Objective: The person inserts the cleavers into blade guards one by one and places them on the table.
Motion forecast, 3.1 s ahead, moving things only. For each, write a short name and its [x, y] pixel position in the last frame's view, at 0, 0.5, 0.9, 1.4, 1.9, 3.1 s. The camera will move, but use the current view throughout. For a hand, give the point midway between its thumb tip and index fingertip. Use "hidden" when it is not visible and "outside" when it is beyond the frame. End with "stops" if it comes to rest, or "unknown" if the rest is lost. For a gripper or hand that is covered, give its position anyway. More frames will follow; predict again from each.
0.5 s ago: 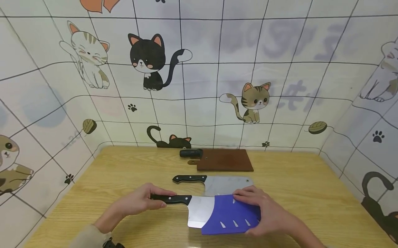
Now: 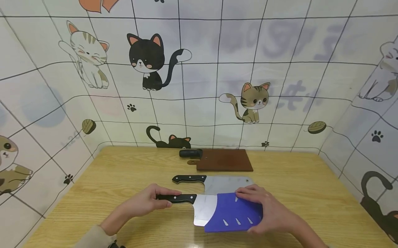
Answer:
steel cleaver with black handle: [206, 208] [209, 209] [213, 205] [212, 204] [214, 206] [213, 216]
blue plastic blade guard: [236, 212] [240, 213] [236, 209] [236, 209] [235, 210] [231, 222]
left hand: [179, 201] [184, 201] [188, 200] [188, 200] [190, 202] [179, 208]
right hand: [242, 213] [245, 214] [243, 211] [242, 211] [241, 212] [239, 224]

